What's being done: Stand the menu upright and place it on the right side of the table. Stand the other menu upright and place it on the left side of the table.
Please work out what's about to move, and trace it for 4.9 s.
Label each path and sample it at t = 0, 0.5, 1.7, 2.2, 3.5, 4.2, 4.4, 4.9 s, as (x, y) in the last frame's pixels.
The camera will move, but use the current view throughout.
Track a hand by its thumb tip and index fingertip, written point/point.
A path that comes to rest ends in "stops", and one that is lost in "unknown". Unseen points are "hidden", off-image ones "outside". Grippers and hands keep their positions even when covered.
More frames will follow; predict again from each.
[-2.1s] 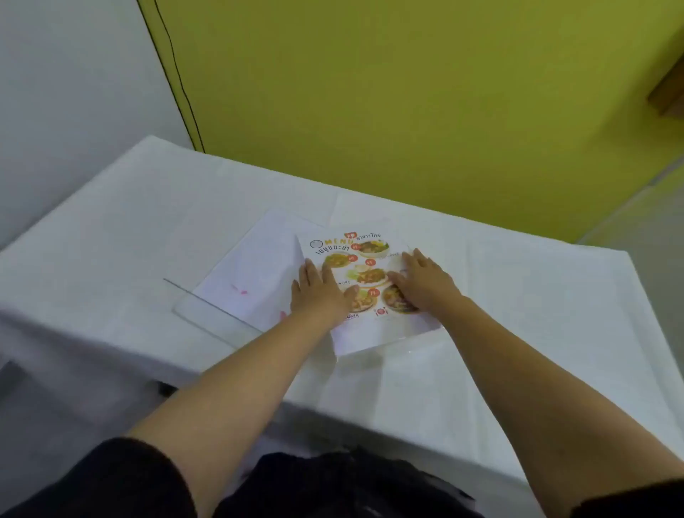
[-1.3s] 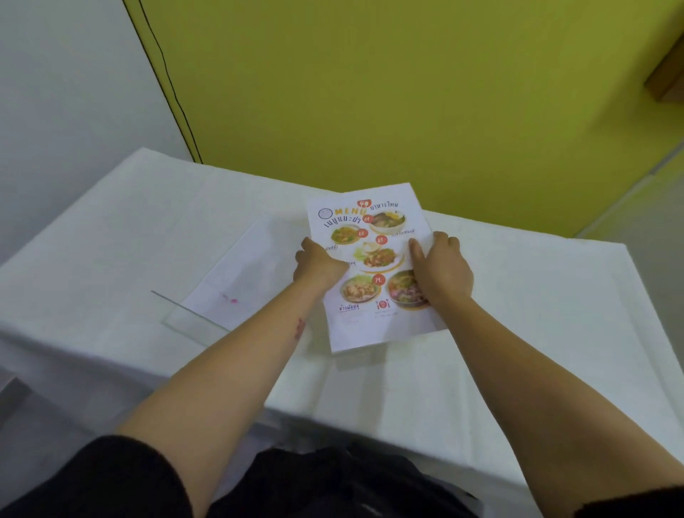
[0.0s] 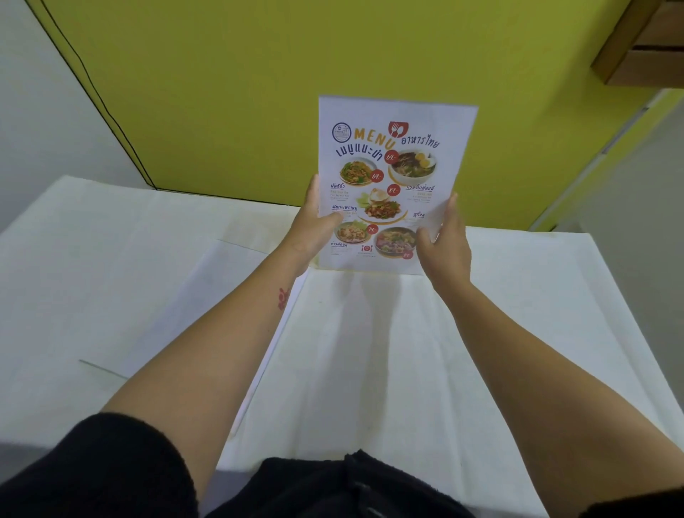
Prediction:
Chinese food menu in acrylic stand: (208, 301) (208, 301) (237, 314) (232, 296) (226, 202) (209, 248) (211, 246) (233, 210)
left hand: (345, 218)/(327, 177) (349, 231)/(323, 191) (230, 351)/(209, 315) (216, 367)/(187, 324) (88, 252)/(85, 226) (75, 280)/(26, 234) (87, 278)/(57, 244) (120, 223)/(114, 193)
right hand: (425, 227)/(457, 194) (420, 238)/(451, 204) (285, 330)/(309, 304) (266, 281)/(279, 280) (169, 251)/(198, 195) (203, 253)/(248, 239) (206, 254)/(238, 242) (234, 218)/(258, 197)

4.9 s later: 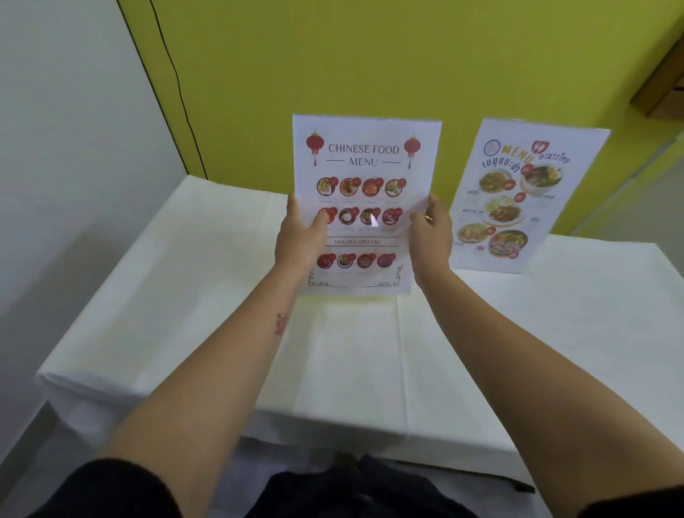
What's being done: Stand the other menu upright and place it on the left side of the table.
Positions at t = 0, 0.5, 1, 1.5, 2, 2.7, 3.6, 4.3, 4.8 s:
Chinese food menu in acrylic stand: (360, 210) (372, 190) (370, 191) (372, 185) (372, 185) (258, 158) (218, 143) stops
left hand: (323, 212)/(302, 189) (342, 180)/(322, 159) (344, 218)/(329, 198) (346, 211)/(321, 190) (341, 226)/(331, 200) (219, 207)/(216, 176) (181, 184)/(179, 155) (182, 180)/(175, 159) (179, 182)/(163, 166)
right hand: (415, 213)/(422, 197) (427, 203)/(431, 180) (395, 227)/(412, 210) (399, 228)/(416, 208) (402, 237)/(415, 212) (289, 209)/(305, 187) (251, 197)/(265, 170) (249, 199)/(269, 171) (254, 201)/(279, 180)

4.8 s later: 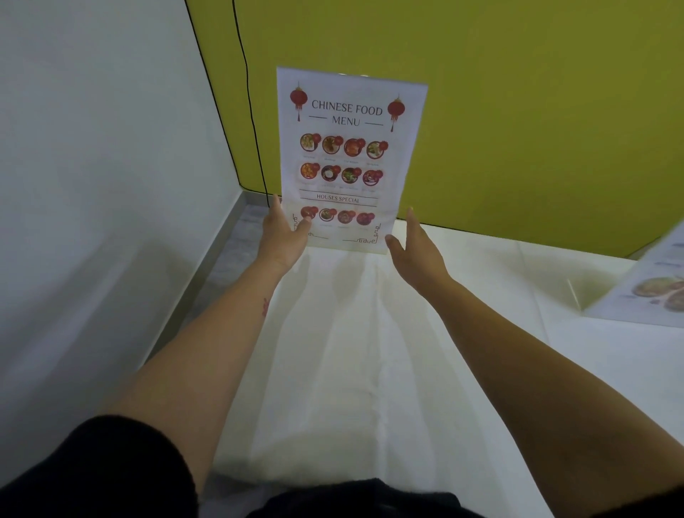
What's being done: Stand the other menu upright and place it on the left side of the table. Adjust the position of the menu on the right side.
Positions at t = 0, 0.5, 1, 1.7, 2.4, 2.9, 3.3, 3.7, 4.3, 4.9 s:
Thai food menu in acrylic stand: (660, 284) (660, 284) (660, 284) (660, 284) outside outside outside outside outside outside
left hand: (307, 216)/(283, 193) (421, 275)/(399, 245) (600, 348)/(563, 308) (658, 303)/(617, 262) outside/(634, 242) outside outside outside outside outside
right hand: (390, 237)/(413, 209) (492, 287)/(507, 262) (676, 364)/outside outside outside outside outside outside outside outside

